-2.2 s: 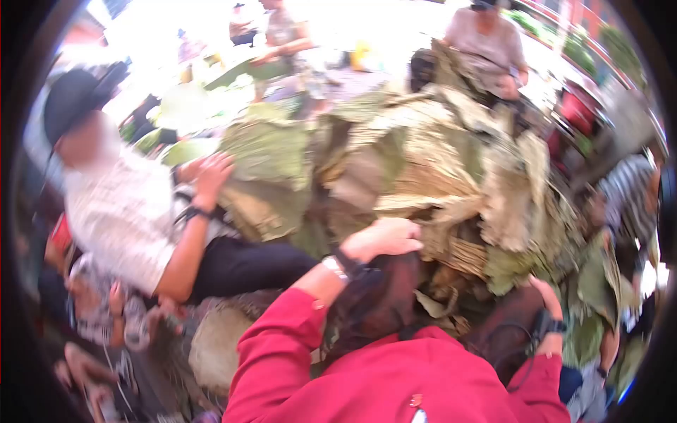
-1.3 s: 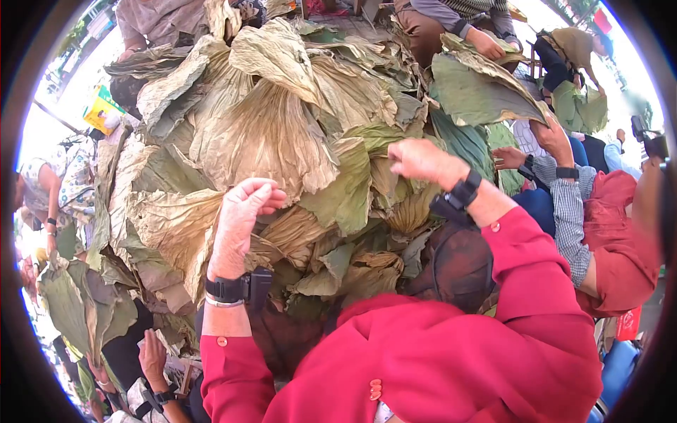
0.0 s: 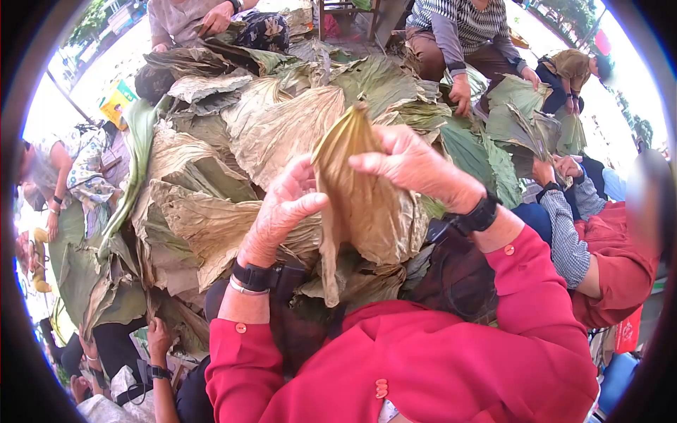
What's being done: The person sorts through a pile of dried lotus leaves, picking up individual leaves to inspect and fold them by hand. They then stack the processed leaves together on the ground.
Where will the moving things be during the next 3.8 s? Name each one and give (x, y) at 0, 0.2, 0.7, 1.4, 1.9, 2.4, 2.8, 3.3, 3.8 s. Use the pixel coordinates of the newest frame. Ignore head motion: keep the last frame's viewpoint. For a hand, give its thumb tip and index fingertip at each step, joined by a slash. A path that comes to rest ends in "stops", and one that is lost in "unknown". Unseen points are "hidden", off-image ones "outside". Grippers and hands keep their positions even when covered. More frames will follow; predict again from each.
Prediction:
bunch of dried lotus leaves: (365, 196) (321, 192) (290, 188) (303, 190) (299, 196) (288, 188) (326, 171) (345, 213) (350, 214)
yellow-green lotus leaf: (395, 215) (395, 215) (395, 215) (395, 215) (398, 210) (421, 192) (396, 231) (371, 213) (360, 210)
left hand: (327, 194)/(324, 157) (318, 185)/(320, 167) (263, 163)/(262, 154) (276, 161)/(279, 156) (274, 169)/(276, 163) (236, 160)/(235, 153) (317, 170)/(320, 166) (336, 181)/(348, 186) (338, 195)/(341, 181)
right hand: (359, 156)/(344, 145) (344, 150)/(338, 147) (363, 171)/(374, 163) (370, 168)/(362, 151) (371, 163)/(366, 156) (426, 145)/(421, 142) (383, 201)/(378, 193) (345, 155)/(349, 148) (356, 179)/(342, 170)

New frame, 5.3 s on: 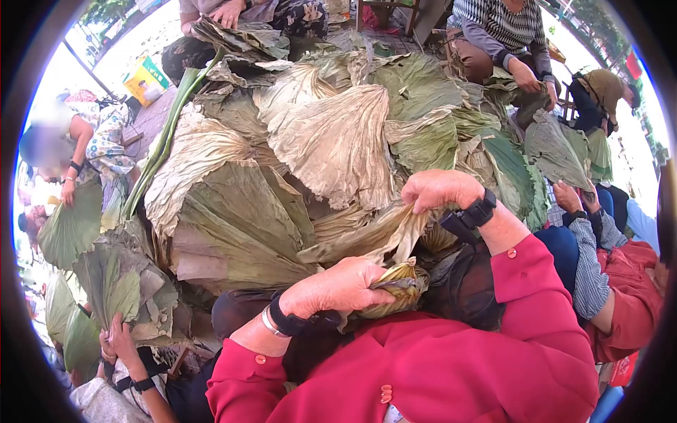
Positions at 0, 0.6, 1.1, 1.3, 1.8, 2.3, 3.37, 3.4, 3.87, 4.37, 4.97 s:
bunch of dried lotus leaves: (394, 289) (379, 268) (365, 256) (364, 252) (373, 238) (375, 243) (381, 302) (378, 301) (337, 252) (333, 206) (351, 241)
crumpled tan lotus leaf: (368, 238) (352, 226) hidden hidden hidden hidden hidden hidden hidden hidden hidden
fan-shaped beige lotus leaf: (338, 146) (331, 153) (457, 141) (480, 177) (377, 238) (350, 259) hidden hidden hidden hidden hidden
large olive-tan lotus leaf: (241, 227) (241, 227) (241, 227) (241, 227) (241, 227) (241, 227) (250, 38) (269, 47) (484, 115) (482, 253) (353, 240)
left hand: (389, 299)/(392, 288) (383, 267)/(382, 259) (356, 227)/(360, 217) (345, 209)/(348, 199) (327, 180)/(342, 174) (368, 221)/(371, 208) (374, 307)/(378, 294) (372, 304)/(376, 290) (296, 202)/(300, 185) (305, 181)/(307, 165) (292, 173)/(303, 161)
right hand: (414, 216)/(409, 207) (366, 115)/(366, 121) (499, 81)/(472, 65) (504, 132)/(467, 109) (372, 196)/(362, 189) (387, 194)/(382, 191) (348, 45)/(335, 39) (371, 44)/(357, 35) (607, 134)/(564, 65) (536, 150)/(510, 136) (406, 168)/(404, 161)

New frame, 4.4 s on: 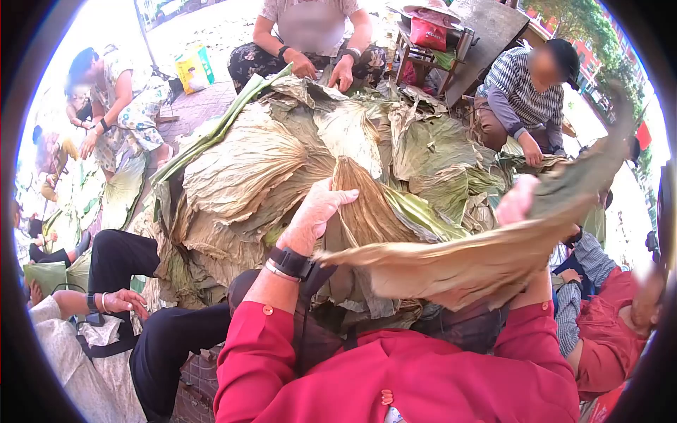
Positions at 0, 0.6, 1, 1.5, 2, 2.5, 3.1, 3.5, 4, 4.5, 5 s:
bunch of dried lotus leaves: (372, 217) (380, 248) (380, 247) (380, 248) (373, 240) (351, 252) (376, 248) (379, 260) (375, 265) (377, 260) (374, 259)
large olive-tan lotus leaf: (487, 254) (384, 246) (383, 245) hidden hidden hidden hidden hidden hidden hidden hidden
wrinkled pale tan lotus leaf: (432, 148) (432, 148) (432, 148) (432, 148) (422, 132) (473, 196) (381, 241) (382, 255) hidden hidden hidden
pleated cream lotus leaf: (241, 169) (241, 169) (241, 169) (241, 169) (241, 169) (241, 169) (241, 169) (241, 169) (242, 164) (266, 96) (491, 235)
left hand: (357, 192)/(359, 181) (350, 182)/(358, 176) (344, 163)/(360, 162) (335, 198)/(343, 179) (336, 195)/(343, 175) (338, 192)/(345, 176) (353, 187)/(362, 175) (368, 200)/(372, 189) (367, 196)/(374, 192) (367, 203)/(367, 189) (363, 198)/(365, 187)
right hand: (527, 190)/(511, 179) (433, 200)/(431, 195) (431, 199)/(429, 193) (429, 196)/(429, 189) (416, 143)/(419, 140) (572, 132)/(559, 106) (371, 174)/(365, 167) (370, 162)/(375, 160) (293, 158)/(301, 155) (388, 48)/(380, 46) (551, 114)/(528, 100)

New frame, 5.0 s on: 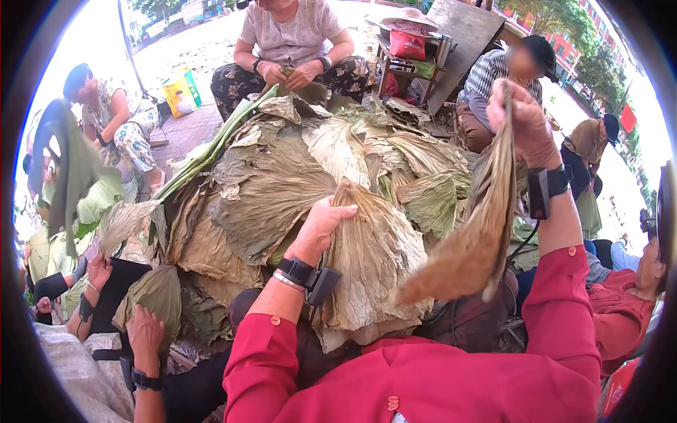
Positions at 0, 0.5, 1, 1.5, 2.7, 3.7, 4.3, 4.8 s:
bunch of dried lotus leaves: (370, 264) (377, 256) (378, 276) (375, 273) (378, 251) (382, 266) (272, 244) (215, 411)
pleated cream lotus leaf: (476, 222) (379, 253) hidden hidden hidden hidden hidden hidden
grey-brown lotus leaf: (270, 196) (270, 196) (274, 225) (288, 215) (363, 232) (402, 255) hidden hidden
left hand: (356, 207)/(357, 196) (343, 183)/(359, 184) (372, 231)/(375, 220) (367, 232)/(369, 220) (361, 208)/(360, 195) (354, 207)/(356, 196) (110, 206)/(125, 187) outside
right hand: (522, 107)/(499, 97) (352, 183)/(361, 181) (342, 197)/(349, 197) (354, 167)/(360, 168) (379, 204)/(379, 194) (399, 199)/(399, 190) (419, 209)/(415, 207) (410, 213)/(405, 212)

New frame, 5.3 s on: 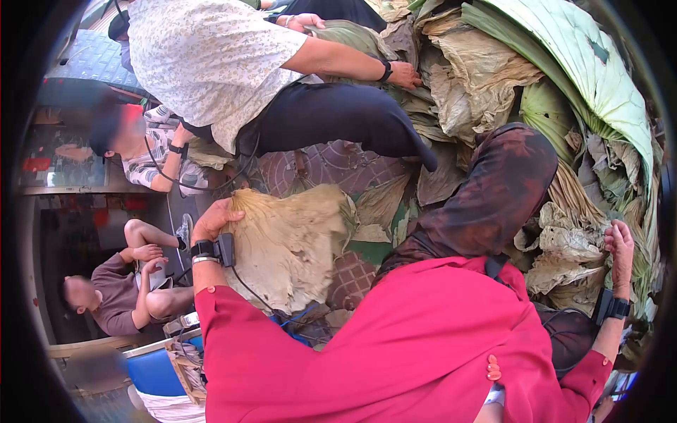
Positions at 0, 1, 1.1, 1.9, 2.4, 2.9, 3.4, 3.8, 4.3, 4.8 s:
torn brown lotus leaf: hidden hidden hidden (564, 199) (564, 199) (618, 213) (603, 230) (614, 193) (588, 161) (595, 176)
left hand: (238, 212)/(243, 200) (279, 189)/(279, 192) (284, 188)/(284, 192) (357, 178)/(354, 174) (478, 176)/(477, 176) (605, 164)/(600, 158) (626, 185)/(625, 178) (636, 143)/(636, 132) (620, 118)/(618, 106) (627, 147)/(629, 139)
right hand: (615, 226)/(612, 220) (609, 243)/(607, 242) (607, 242)/(606, 241) (595, 253)/(591, 251) (609, 233)/(613, 227) (634, 236)/(633, 236) (625, 257)/(623, 255) (631, 262)/(633, 261) (585, 260)/(583, 270) (638, 261)/(637, 263)

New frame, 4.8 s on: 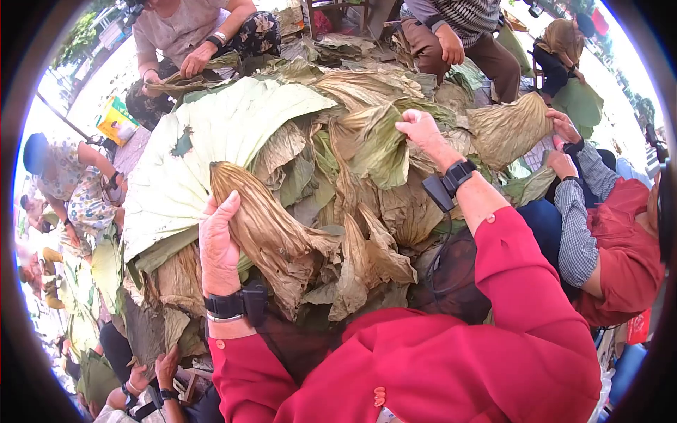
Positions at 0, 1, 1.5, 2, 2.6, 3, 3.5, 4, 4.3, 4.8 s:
torn brown lotus leaf: (270, 233) (294, 233) (311, 235) (301, 231) (309, 228) (350, 267) (346, 276) (316, 253) (338, 249) (341, 255)
green and tan lotus leaf: (379, 143) (332, 218) (341, 245) (329, 268) hidden hidden hidden hidden hidden hidden
narrow folded beige lotus leaf: hidden hidden hidden hidden (367, 188) (370, 174) (336, 188) (331, 213) (344, 207) (347, 219)
left hand: (234, 195)/(231, 180) (265, 188)/(270, 175) (307, 191)/(317, 185) (293, 190)/(296, 186) (293, 202)/(274, 163) (336, 220)/(343, 202) (345, 219)/(335, 194) (312, 223)/(317, 214) (319, 223)/(322, 208) (318, 225)/(318, 213)
right hand: (395, 125)/(398, 124) (351, 200)/(333, 192) (332, 215)/(322, 183) (349, 263)/(324, 248) (374, 137)/(370, 133) (381, 119)/(378, 116) (339, 147)/(334, 142) (342, 226)/(337, 209) (353, 204)/(340, 188) (346, 208)/(342, 197)

